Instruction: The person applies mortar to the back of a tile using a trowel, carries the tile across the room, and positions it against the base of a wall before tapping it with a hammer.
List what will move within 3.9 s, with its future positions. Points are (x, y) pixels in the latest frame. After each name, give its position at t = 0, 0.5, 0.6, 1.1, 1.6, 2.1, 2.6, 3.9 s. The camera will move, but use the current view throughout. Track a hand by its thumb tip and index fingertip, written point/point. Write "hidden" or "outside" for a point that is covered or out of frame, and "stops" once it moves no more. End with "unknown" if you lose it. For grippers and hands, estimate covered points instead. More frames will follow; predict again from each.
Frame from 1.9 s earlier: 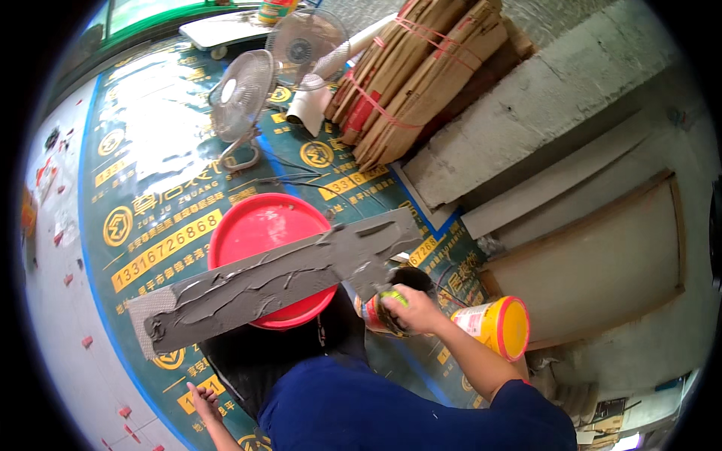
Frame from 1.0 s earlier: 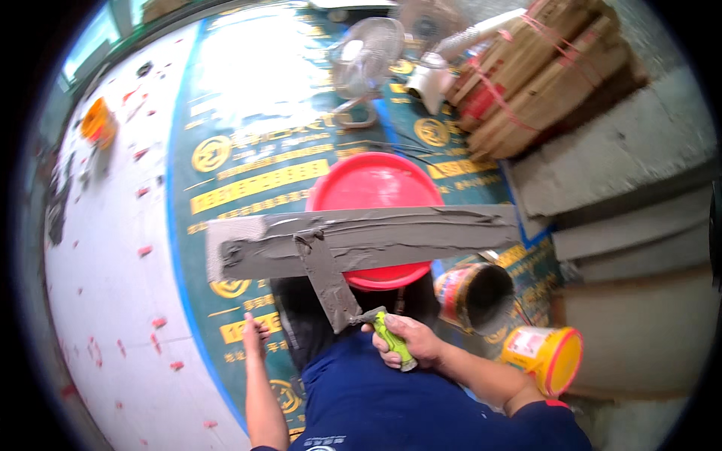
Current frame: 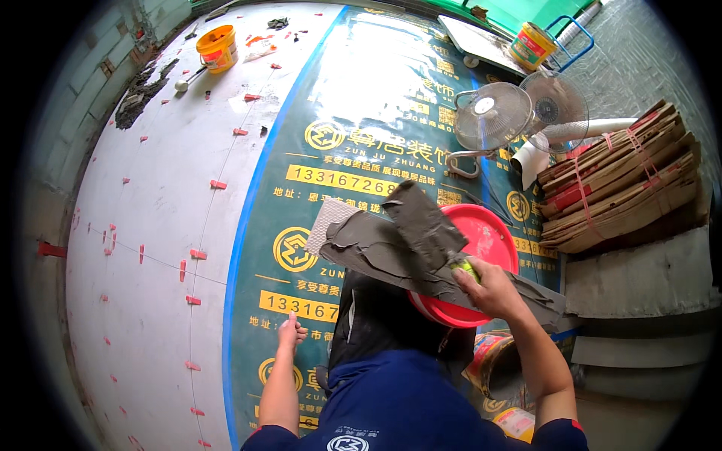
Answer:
long narrow white tile with mortared back: (434, 271) (434, 271) (434, 271) (434, 271) (434, 271) (434, 271) (445, 273) (400, 324)
trowel with green handle: (435, 237) (404, 225) (420, 218) (365, 274) (349, 312) (549, 387) (492, 405) hidden
left hand: (290, 311)/(296, 326) (286, 321)/(293, 335) (286, 323)/(292, 338) (293, 316)/(299, 331) (292, 320)/(297, 335) (279, 280)/(281, 290) (288, 186)/(292, 207) (245, 233)/(252, 270)
right hand: (457, 271)/(467, 280) (429, 244)/(435, 258) (438, 247)/(445, 259) (401, 286)/(413, 303) (389, 334)/(393, 337) (547, 414)/(535, 416) (527, 361)/(522, 362) (639, 252)/(610, 225)

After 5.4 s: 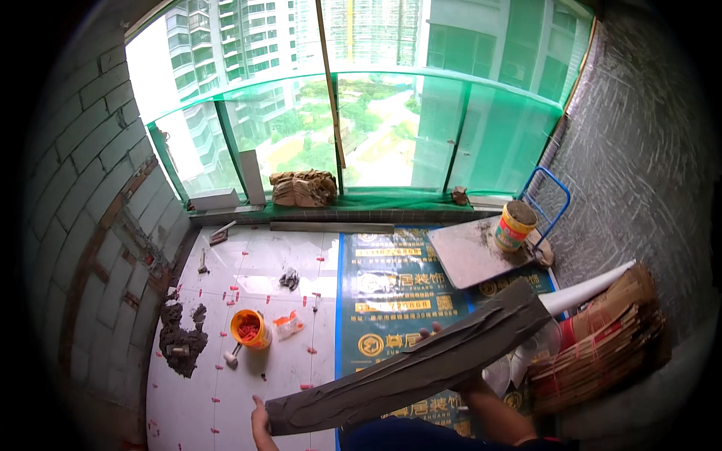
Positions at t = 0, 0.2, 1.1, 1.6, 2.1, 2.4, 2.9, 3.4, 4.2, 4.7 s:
long narrow white tile with mortared back: (415, 370) (381, 330) (322, 212) (268, 199) (215, 189) (193, 199) (160, 216) (142, 228) (177, 227) (180, 241)
left hand: (252, 394)/(272, 409) (234, 378)/(256, 393) (226, 271)/(246, 277) (223, 282)/(241, 293) (165, 245)/(173, 248) (151, 246)/(154, 247) (132, 235)/(132, 234) (112, 222)/(110, 228) (117, 231)/(115, 238) (125, 250)/(122, 256)
right hand: (465, 333)/(436, 325) (404, 277)/(378, 272) (319, 139)/(305, 146) (237, 141)/(227, 151) (198, 136)/(190, 144) (184, 151)/(179, 158) (151, 189)/(146, 184) (136, 186)/(132, 189) (147, 188)/(145, 193) (161, 205)/(157, 208)

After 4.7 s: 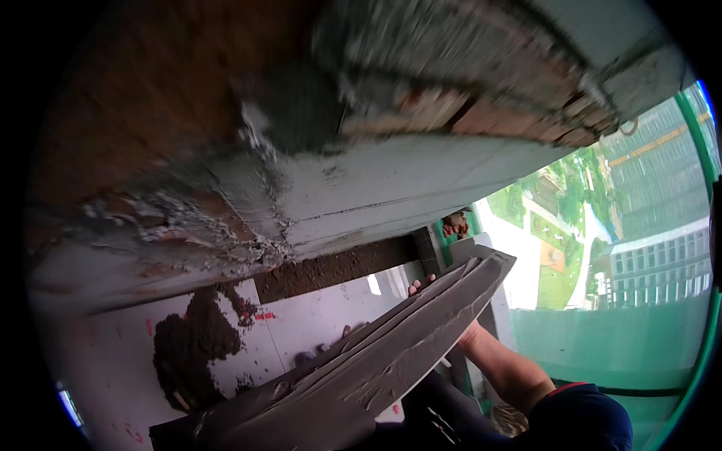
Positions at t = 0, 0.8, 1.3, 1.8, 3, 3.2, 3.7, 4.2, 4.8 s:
long narrow white tile with mortared back: (367, 370) (337, 287) (341, 274) (339, 272) (338, 267) (331, 268) (325, 270) (321, 268) (316, 270)
left hand: (170, 405)/(152, 385) (220, 319)/(217, 316) (234, 297)/(231, 298) (227, 290)/(227, 291) (236, 278)/(238, 279) (242, 278)/(241, 276) (255, 281)/(255, 283) stops
right hand: (450, 279)/(434, 276) (372, 273)/(364, 279) (373, 267)/(368, 271) (373, 268)/(370, 271) (375, 265)/(372, 269) (379, 273)/(381, 278) (385, 263)/(386, 268) (384, 264)/(389, 267) (367, 274)/(358, 249)

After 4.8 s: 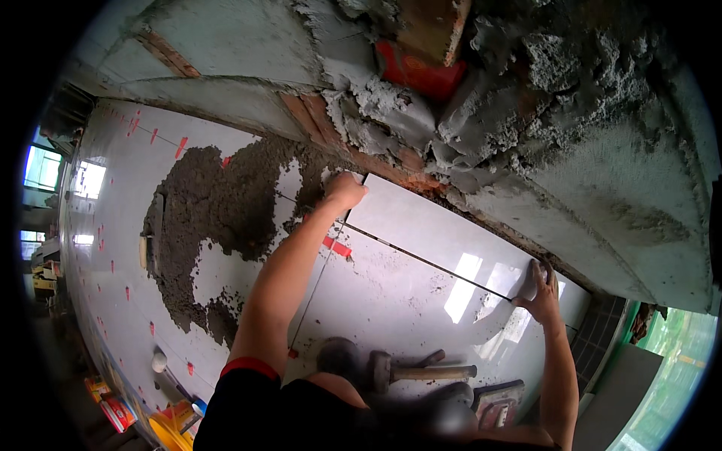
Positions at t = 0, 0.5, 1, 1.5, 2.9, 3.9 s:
long narrow white tile with mortared back: (468, 245) (464, 242) (468, 252) (474, 248) (484, 256) (484, 256)
hammer with wooden handle: (414, 372) (414, 372) (414, 372) (414, 372) (501, 350) (554, 291)
left hand: (364, 190)/(356, 193) (432, 249)/(434, 218) (433, 265)/(439, 208) (420, 250)/(428, 208) (435, 262)/(459, 224) (439, 270)/(461, 222)
right hand: (518, 304)/(537, 262) (515, 306)/(538, 257) (515, 306)/(537, 257) (503, 294)/(529, 258) (487, 359)/(499, 344) (536, 282)/(542, 277)

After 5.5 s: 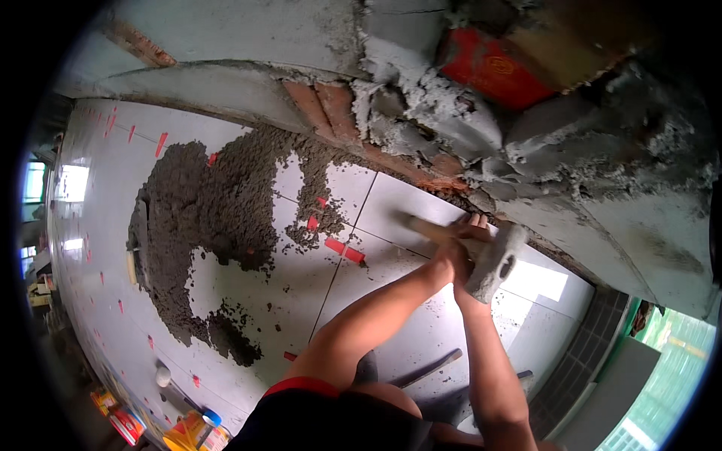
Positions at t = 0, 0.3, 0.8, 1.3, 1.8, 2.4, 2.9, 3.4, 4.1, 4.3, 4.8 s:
hammer with wooden handle: (472, 249) (472, 241) (473, 250) (448, 251) (438, 227) (538, 259) (593, 302) (559, 294) (570, 293) (575, 300) (575, 296)
left hand: (484, 241)/(491, 233) (467, 224)/(485, 224) (471, 226)/(491, 225) (493, 253)/(492, 237) (494, 256)/(489, 231) (493, 253)/(487, 221) (481, 263)/(480, 218) (472, 262)/(479, 215) (468, 260)/(478, 214) (468, 261)/(479, 216) (469, 273)/(480, 218)
right hand: (456, 244)/(466, 237) (455, 241)/(457, 230) (438, 244)/(447, 230) (424, 245)/(432, 232) (426, 224)/(432, 218) (507, 253)/(512, 239) (575, 290)/(578, 286) (544, 291)/(548, 284) (556, 285)/(559, 283) (562, 289)/(564, 289) (559, 286)/(561, 282)

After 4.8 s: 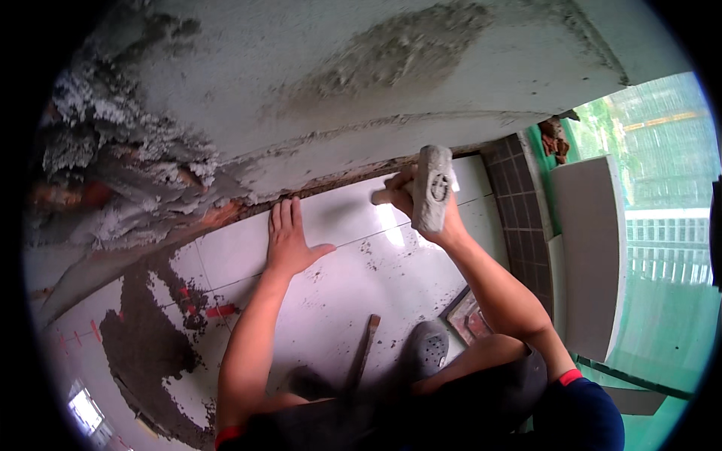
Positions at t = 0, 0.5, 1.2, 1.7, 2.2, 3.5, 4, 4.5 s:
hammer with wooden handle: (419, 193) (375, 221) (360, 214) (340, 218) (237, 247) (254, 253) (284, 235) (313, 238)
left hand: (328, 246)/(294, 199) (335, 247)/(297, 199) (305, 235)/(271, 210) (307, 234)/(272, 210) (307, 234)/(282, 205) (309, 234)/(276, 212) (254, 261)/(221, 249) (250, 296)/(217, 279)
right hand: (395, 198)/(395, 191) (353, 229)/(353, 223) (332, 217)/(327, 219) (320, 228)/(321, 220) (227, 253)/(220, 248) (235, 263)/(232, 256) (264, 236)/(260, 231) (287, 243)/(288, 237)

